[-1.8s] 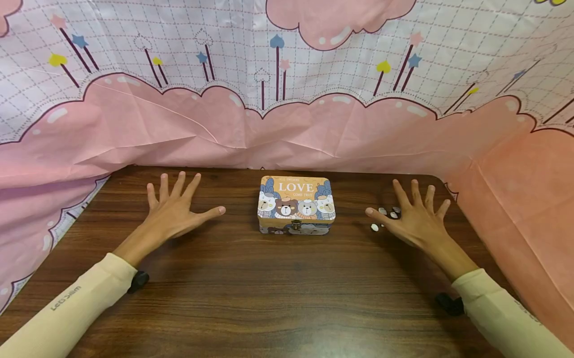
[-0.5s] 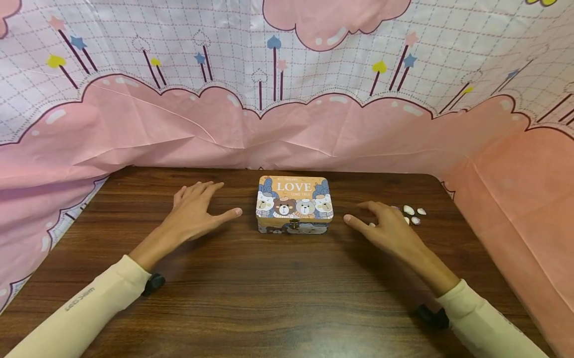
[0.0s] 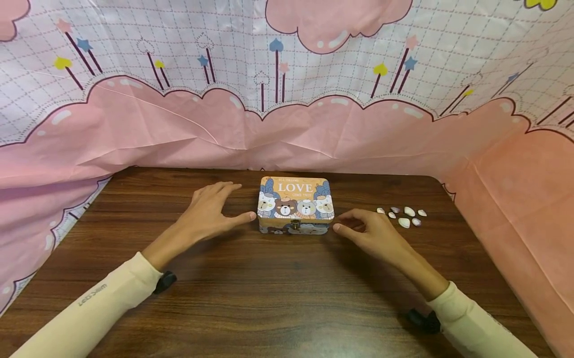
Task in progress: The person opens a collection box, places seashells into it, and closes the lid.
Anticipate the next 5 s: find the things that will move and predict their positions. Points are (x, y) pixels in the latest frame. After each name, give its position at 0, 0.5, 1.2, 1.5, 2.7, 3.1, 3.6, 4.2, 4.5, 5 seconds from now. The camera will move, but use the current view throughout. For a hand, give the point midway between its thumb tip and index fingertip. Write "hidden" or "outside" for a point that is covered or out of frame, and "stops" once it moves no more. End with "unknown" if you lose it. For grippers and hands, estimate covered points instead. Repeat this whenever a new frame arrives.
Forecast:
left hand: (252, 199) (266, 208) (274, 215) (278, 215) (282, 214) (282, 213) (282, 209) (281, 205) (280, 203) (277, 200)
right hand: (339, 222) (332, 228) (316, 233) (311, 235) (303, 237) (304, 236) (305, 235) (330, 218) (341, 204) (339, 197)

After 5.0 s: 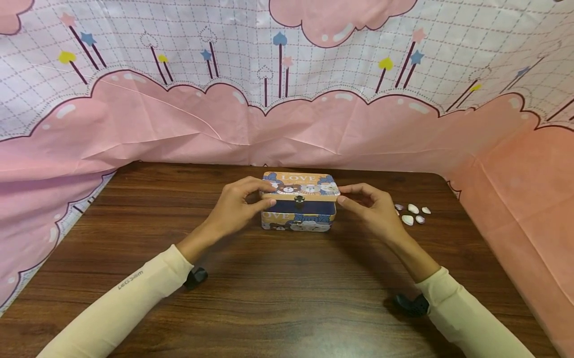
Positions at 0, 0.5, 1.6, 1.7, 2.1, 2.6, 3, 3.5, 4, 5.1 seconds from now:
left hand: (280, 196) (280, 187) (268, 161) (267, 160) (265, 156) (265, 154) (267, 152) (269, 155) (269, 160) (268, 183)
right hand: (342, 194) (344, 187) (345, 166) (345, 164) (346, 158) (343, 155) (341, 153) (338, 156) (334, 167) (362, 183)

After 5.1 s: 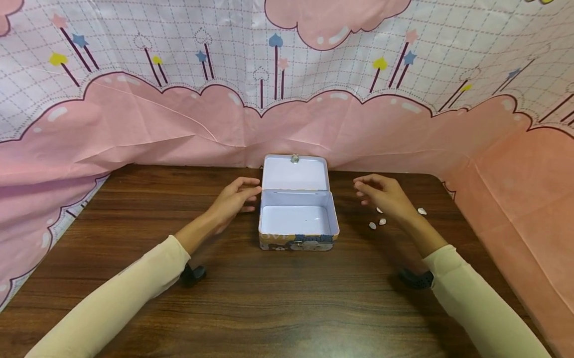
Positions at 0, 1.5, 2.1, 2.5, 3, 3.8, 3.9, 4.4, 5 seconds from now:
small white and purple seashell: (416, 219) (416, 219) (416, 219) (416, 219) (415, 224) (403, 205) (398, 203) (379, 193) (363, 192)
left hand: (265, 184) (271, 209) (271, 211) (269, 213) (272, 213) (276, 208) stops
right hand: (358, 183) (413, 212) (419, 219) (417, 224) (416, 223) (403, 204) (398, 203) (379, 193) (362, 192)

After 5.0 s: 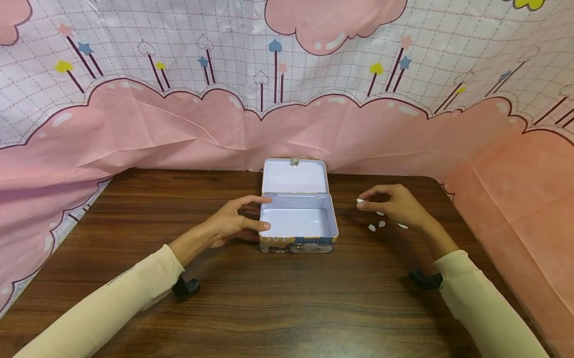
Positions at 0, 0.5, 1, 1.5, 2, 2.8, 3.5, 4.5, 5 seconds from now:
small white and purple seashell: (361, 201) (346, 196) (337, 193) (324, 190) (310, 194) (291, 225) hidden hidden hidden
right hand: (361, 202) (347, 197) (338, 194) (325, 191) (311, 196) (304, 199) (320, 195) (354, 204) (371, 216)

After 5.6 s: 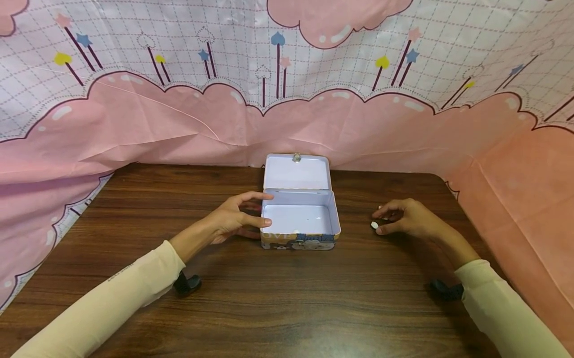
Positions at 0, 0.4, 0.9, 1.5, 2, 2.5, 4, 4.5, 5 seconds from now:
small white oval seashell: (374, 225) (374, 224) (374, 218) (371, 204) (366, 195) (354, 187) (311, 194) (294, 215) (294, 215)
right hand: (376, 223) (375, 225) (375, 219) (371, 205) (367, 195) (355, 188) (312, 195) (304, 196) (311, 196)

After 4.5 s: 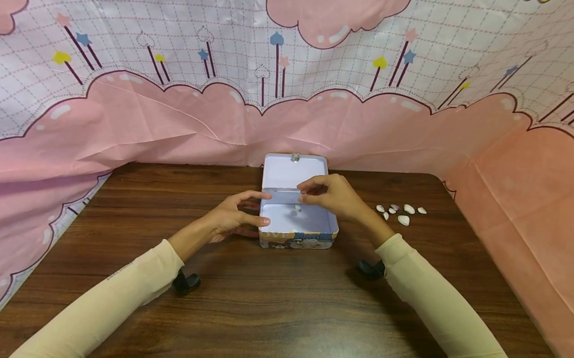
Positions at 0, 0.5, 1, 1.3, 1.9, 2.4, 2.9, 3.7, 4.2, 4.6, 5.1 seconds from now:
right hand: (302, 195) (309, 195) (327, 193) (336, 195) (354, 201) (375, 202) (396, 203) (419, 205) stops

